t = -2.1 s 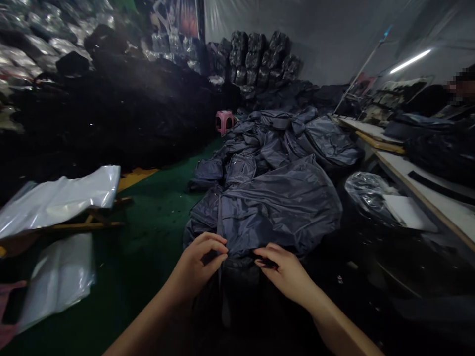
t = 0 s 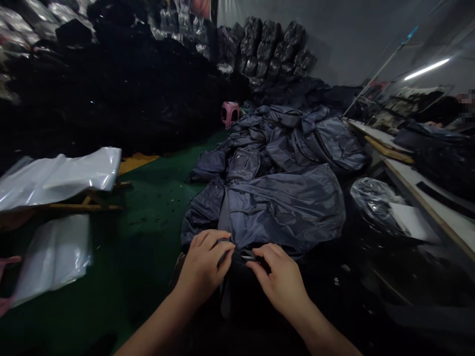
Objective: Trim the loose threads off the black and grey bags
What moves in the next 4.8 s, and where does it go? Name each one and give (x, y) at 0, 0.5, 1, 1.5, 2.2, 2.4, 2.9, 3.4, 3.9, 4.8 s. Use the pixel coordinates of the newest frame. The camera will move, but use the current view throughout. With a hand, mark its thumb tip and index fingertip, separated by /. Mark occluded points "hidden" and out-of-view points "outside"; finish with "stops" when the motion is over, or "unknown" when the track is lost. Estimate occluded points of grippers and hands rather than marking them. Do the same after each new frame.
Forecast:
grey inside-out bag: (271, 220) (270, 219) (266, 224) (265, 224) (257, 228) (249, 234) (263, 241) (271, 237) (270, 224) (267, 234)
small thread snips: (252, 258) (250, 256) (255, 255) (253, 256) (265, 250) (276, 237) (305, 249) (298, 248) (283, 239) (288, 243)
left hand: (227, 252)/(235, 247) (232, 251)/(236, 253) (221, 241)/(223, 235) (237, 247)/(241, 247) (216, 226)/(214, 223) (225, 245)/(225, 242) (273, 290)/(281, 292) (267, 272)/(271, 273) (270, 242)/(271, 244) (251, 221)/(250, 219)
right hand: (253, 262)/(252, 256) (247, 256)/(246, 256) (252, 255)/(251, 254) (251, 256)/(250, 256) (256, 247)/(256, 245) (264, 239)/(268, 230) (293, 248)/(294, 253) (288, 249)/(288, 255) (272, 239)/(274, 245) (277, 240)/(278, 240)

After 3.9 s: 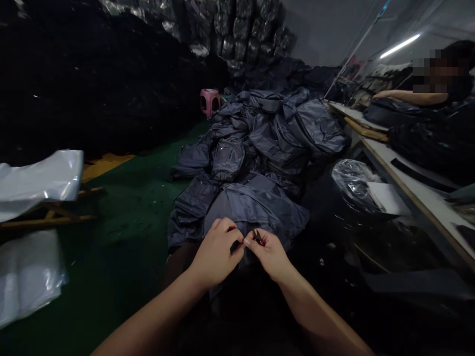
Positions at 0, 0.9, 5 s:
grey inside-out bag: (243, 223) (240, 235) (189, 273)
small thread snips: (258, 238) (263, 242) (236, 248)
left hand: (243, 244)/(244, 245) (221, 223)/(220, 220) (133, 250)/(141, 237)
right hand: (245, 240)/(249, 245) (251, 240)/(253, 240) (215, 256)/(223, 254)

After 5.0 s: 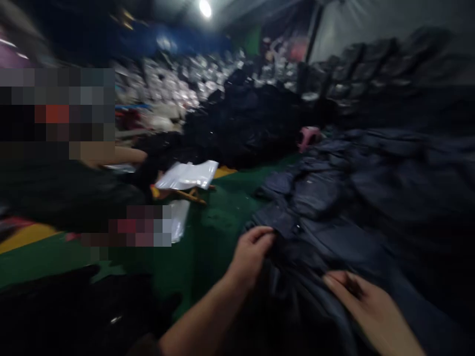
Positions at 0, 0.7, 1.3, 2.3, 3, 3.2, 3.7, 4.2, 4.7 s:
grey inside-out bag: (304, 277) (323, 265) (308, 266) (301, 292) (306, 295) (304, 292) (308, 298) (317, 252) (302, 298)
small thread snips: (353, 287) (409, 299) (408, 321) (309, 264) (320, 275) (321, 280) (319, 264) (312, 281) (304, 266)
left hand: (275, 236)/(277, 231) (297, 248)/(290, 234) (276, 245)/(273, 230) (285, 252)/(282, 267) (292, 263)/(285, 267) (289, 265)/(287, 266) (287, 269)/(285, 265) (285, 274)/(289, 271) (279, 256)/(276, 258)
right hand: (329, 279)/(333, 283) (376, 276)/(370, 281) (369, 289)/(363, 290) (297, 261)/(291, 246) (299, 264)/(295, 260) (302, 272)/(301, 276) (296, 261)/(302, 270) (288, 269)/(292, 276) (297, 271)/(301, 263)

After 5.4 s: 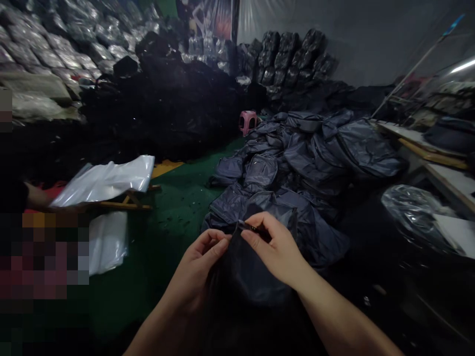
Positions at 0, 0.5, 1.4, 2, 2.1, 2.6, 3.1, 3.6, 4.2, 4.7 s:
grey inside-out bag: (256, 267) (258, 256) (264, 252) stops
small thread snips: (253, 228) (270, 218) (304, 246) (286, 278) (287, 278) (290, 269) (279, 280) (319, 246) (277, 283) (273, 294)
left hand: (228, 241)/(224, 243) (189, 228)/(174, 218) (237, 260)/(236, 258) (244, 277)/(253, 278) (245, 278)/(255, 279) (243, 282)/(253, 286) (248, 285)/(256, 293) (246, 282)/(253, 290) (241, 281)/(246, 287) (261, 285)/(262, 273)
right hand: (244, 233)/(245, 225) (253, 217)/(260, 222) (290, 239)/(289, 237) (276, 279)/(266, 274) (273, 280)/(265, 269) (283, 272)/(278, 268) (273, 286)/(265, 283) (305, 245)/(302, 243) (275, 275)/(266, 274) (277, 283)/(264, 279)

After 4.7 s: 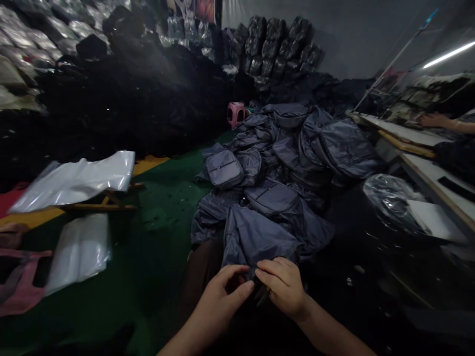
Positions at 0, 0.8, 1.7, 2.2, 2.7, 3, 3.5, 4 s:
small thread snips: (263, 291) (270, 279) (272, 270) (269, 254) (266, 265) (265, 266) (279, 257) (282, 261)
left hand: (252, 284)/(252, 270) (245, 273)/(243, 281) (210, 246)/(206, 238) (243, 273)/(247, 277) (243, 266)/(247, 265) (244, 266)/(247, 265) (244, 264)/(247, 266) (242, 262)/(242, 266)
right hand: (268, 279)/(255, 277) (260, 285)/(260, 278) (260, 273)/(260, 277) (256, 255)/(258, 255) (257, 269)/(254, 261) (255, 271)/(252, 262) (266, 253)/(264, 250) (269, 261)/(267, 253)

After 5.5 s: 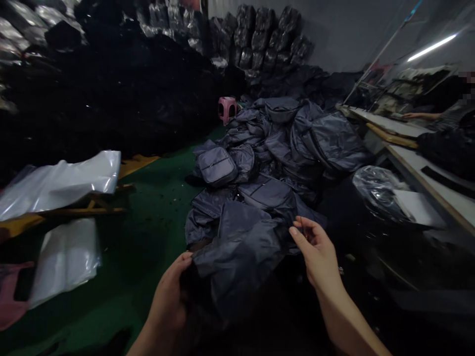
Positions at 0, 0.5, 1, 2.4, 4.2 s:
grey inside-out bag: (241, 257) (226, 263) (231, 257) (234, 242) (223, 259)
small thread snips: (305, 231) (287, 229) (289, 219) (238, 258) (289, 244)
left hand: (194, 259)/(196, 260) (170, 271)/(172, 264) (185, 258)/(182, 240) (223, 258)/(226, 255) (196, 246)/(198, 248)
right hand: (293, 230)/(299, 219) (271, 228)/(270, 228) (275, 217)/(272, 222) (234, 264)/(233, 256) (275, 241)/(274, 236)

